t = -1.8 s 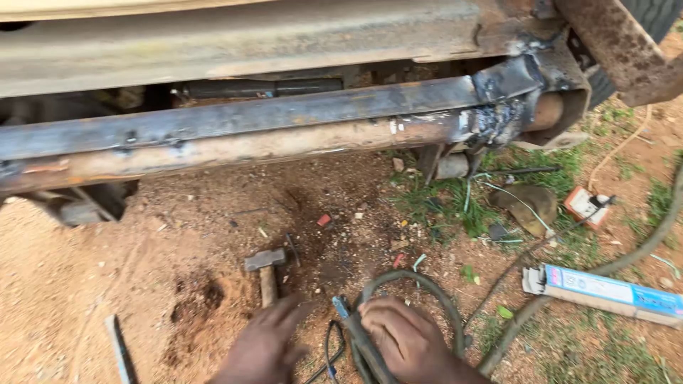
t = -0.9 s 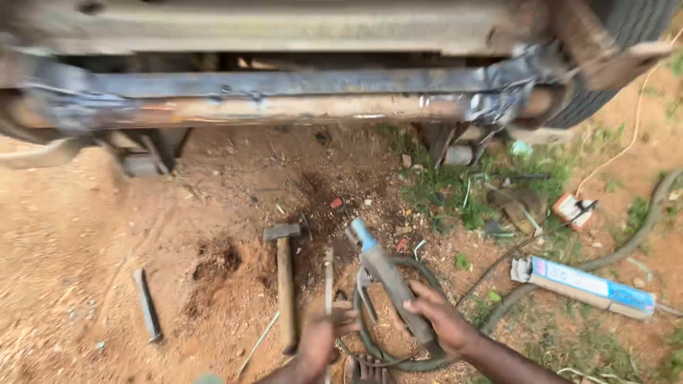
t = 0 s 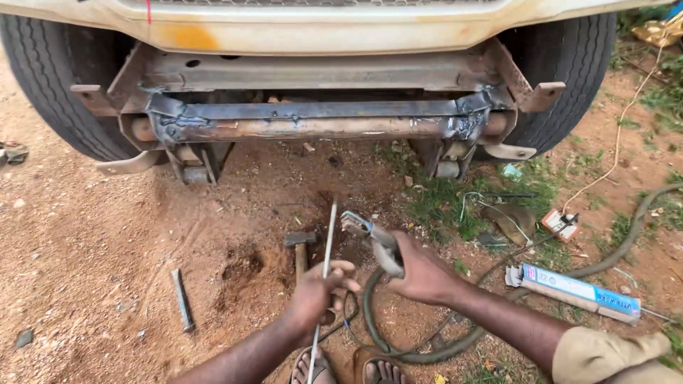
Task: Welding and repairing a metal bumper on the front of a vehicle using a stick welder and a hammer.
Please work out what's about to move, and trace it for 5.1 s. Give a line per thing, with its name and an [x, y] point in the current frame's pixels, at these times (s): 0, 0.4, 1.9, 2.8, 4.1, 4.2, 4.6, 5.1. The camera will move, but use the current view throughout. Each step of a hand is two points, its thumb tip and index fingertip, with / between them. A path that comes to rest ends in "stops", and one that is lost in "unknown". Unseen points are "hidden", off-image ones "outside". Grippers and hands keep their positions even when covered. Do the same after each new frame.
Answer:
electrode holder with blue jaw and cable: [386, 244] [406, 203] [377, 222] [378, 227] [415, 265] [416, 258] [425, 252] [420, 250]
thin grey welding rod: [322, 290] [292, 262] [259, 247] [257, 244] [305, 160] [309, 169] [317, 168] [314, 160]
left hand: [339, 281]/[351, 273] [298, 237]/[313, 233] [271, 252]/[277, 237] [272, 248]/[277, 235] unknown
right hand: [387, 291]/[390, 235] [401, 222]/[413, 200] [388, 258]/[379, 201] [384, 266]/[374, 208] [422, 302]/[405, 255] [427, 293]/[409, 255] [441, 282]/[429, 252] [429, 283]/[427, 255]

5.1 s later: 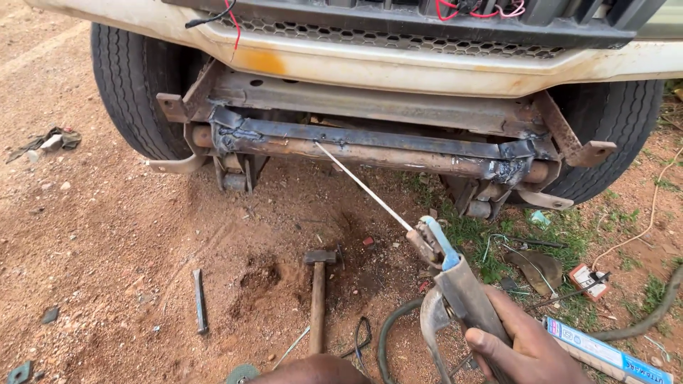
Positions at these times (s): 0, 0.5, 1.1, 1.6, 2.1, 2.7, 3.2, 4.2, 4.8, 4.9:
electrode holder with blue jaw and cable: [461, 292] [462, 298] [451, 293] [453, 297] [448, 297] [454, 295] [453, 295] [455, 299] [448, 304] [448, 302]
thin grey welding rod: [365, 188] [356, 191] [358, 197] [359, 196] [354, 196] [362, 197] [361, 197] [367, 200] [359, 199] [359, 197]
left hand: outside/[357, 381] outside/[343, 377] outside/[345, 376] outside/[345, 373] outside/[345, 369] outside/[346, 369] outside/[348, 372] [430, 360]/[450, 349] [426, 356]/[436, 354] [425, 356]/[437, 355]
right hand: [470, 329]/[466, 298] [470, 335]/[471, 295] [462, 333]/[466, 282] [460, 329]/[466, 282] [456, 340]/[461, 282] [464, 333]/[467, 284] [460, 333]/[465, 278] [461, 340]/[466, 285] [466, 333]/[464, 289] [466, 333]/[466, 288]

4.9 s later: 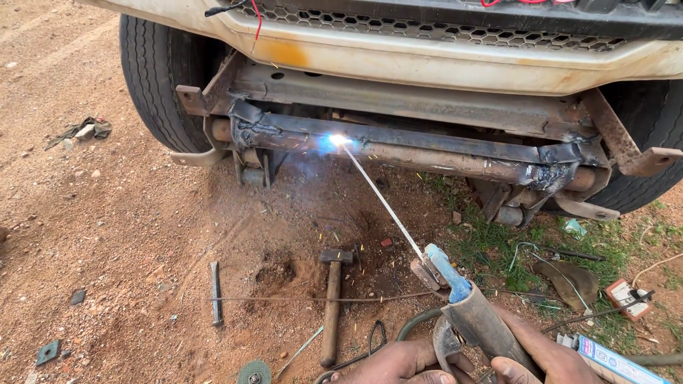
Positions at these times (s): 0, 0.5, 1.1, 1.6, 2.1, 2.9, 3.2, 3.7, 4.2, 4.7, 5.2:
electrode holder with blue jaw and cable: [474, 315] [475, 314] [474, 311] [472, 313] [470, 315] [491, 275] [503, 263] [492, 269] [496, 277] stops
thin grey welding rod: [383, 201] [385, 202] [386, 200] [385, 200] [385, 200] [398, 184] [401, 175] [392, 179] [398, 185] stops
left hand: [453, 374]/[464, 373] [454, 370]/[464, 372] [451, 371]/[464, 369] [447, 367]/[461, 372] [447, 368]/[462, 367] [472, 354]/[491, 350] [483, 348]/[499, 347] [472, 347]/[488, 345] [437, 355]/[420, 338] [206, 79]/[181, 59] [222, 126]/[184, 82]
right hand: [494, 350]/[494, 301] [494, 352]/[491, 301] [493, 355]/[495, 299] [492, 355]/[493, 300] [488, 354]/[494, 301] [515, 320]/[511, 280] [533, 306]/[517, 269] [519, 310]/[510, 274] [521, 317]/[515, 278] [521, 312]/[520, 281] [519, 320]/[513, 279]

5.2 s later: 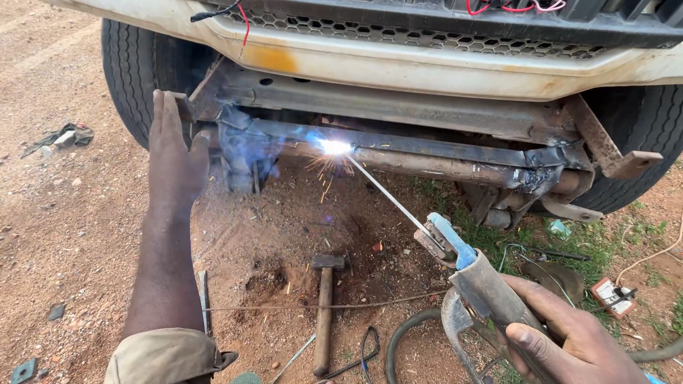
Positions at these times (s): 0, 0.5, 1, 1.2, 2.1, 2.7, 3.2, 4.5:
left hand: [204, 134]/[163, 91] [202, 145]/[169, 92] [203, 151]/[169, 92] [202, 151]/[168, 91] [201, 151]/[165, 92] [202, 158]/[171, 97] [193, 154]/[168, 89] [193, 153]/[176, 95]
right hand: [505, 327]/[499, 285] [516, 323]/[509, 288] [514, 320]/[510, 287] [512, 323]/[507, 287] [516, 319]/[508, 284] [505, 325]/[495, 283] [493, 319]/[477, 276] [488, 322]/[481, 271]

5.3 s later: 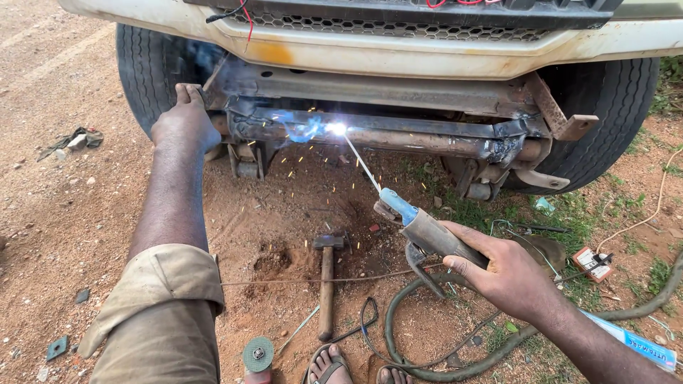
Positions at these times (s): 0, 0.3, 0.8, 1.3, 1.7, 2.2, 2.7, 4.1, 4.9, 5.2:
electrode holder with blue jaw and cable: [429, 235] [429, 237] [428, 235] [428, 235] [429, 235] [427, 236] [422, 242] [402, 239] stops
thin grey welding rod: [362, 162] [362, 165] [362, 163] [364, 165] [366, 166] [363, 164] [348, 165] stops
left hand: [207, 136]/[187, 82] [205, 133]/[189, 83] [201, 129]/[189, 81] [197, 131]/[189, 83] [198, 131]/[185, 79] [190, 130]/[184, 79] [192, 130]/[185, 78] [187, 131]/[182, 76] [200, 123]/[182, 76] [195, 125]/[182, 77]
right hand: [439, 262]/[439, 221] [439, 264]/[440, 224] [438, 264]/[439, 223] [438, 265]/[440, 226] [438, 263]/[440, 223] [438, 264]/[440, 225] [438, 274]/[438, 227] [416, 267]/[410, 219] stops

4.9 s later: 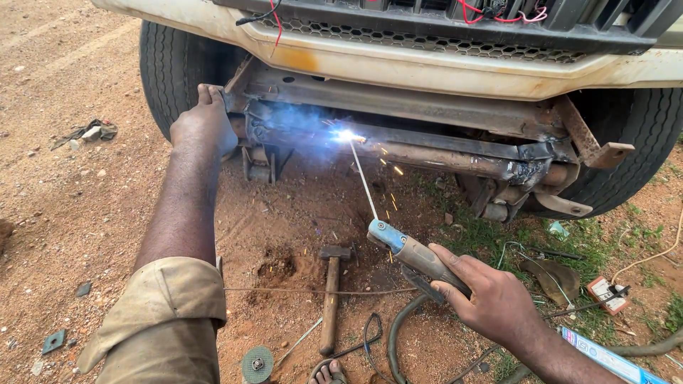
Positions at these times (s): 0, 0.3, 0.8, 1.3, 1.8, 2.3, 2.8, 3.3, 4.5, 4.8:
left hand: [222, 127]/[208, 80] [217, 129]/[208, 81] [215, 135]/[207, 82] stops

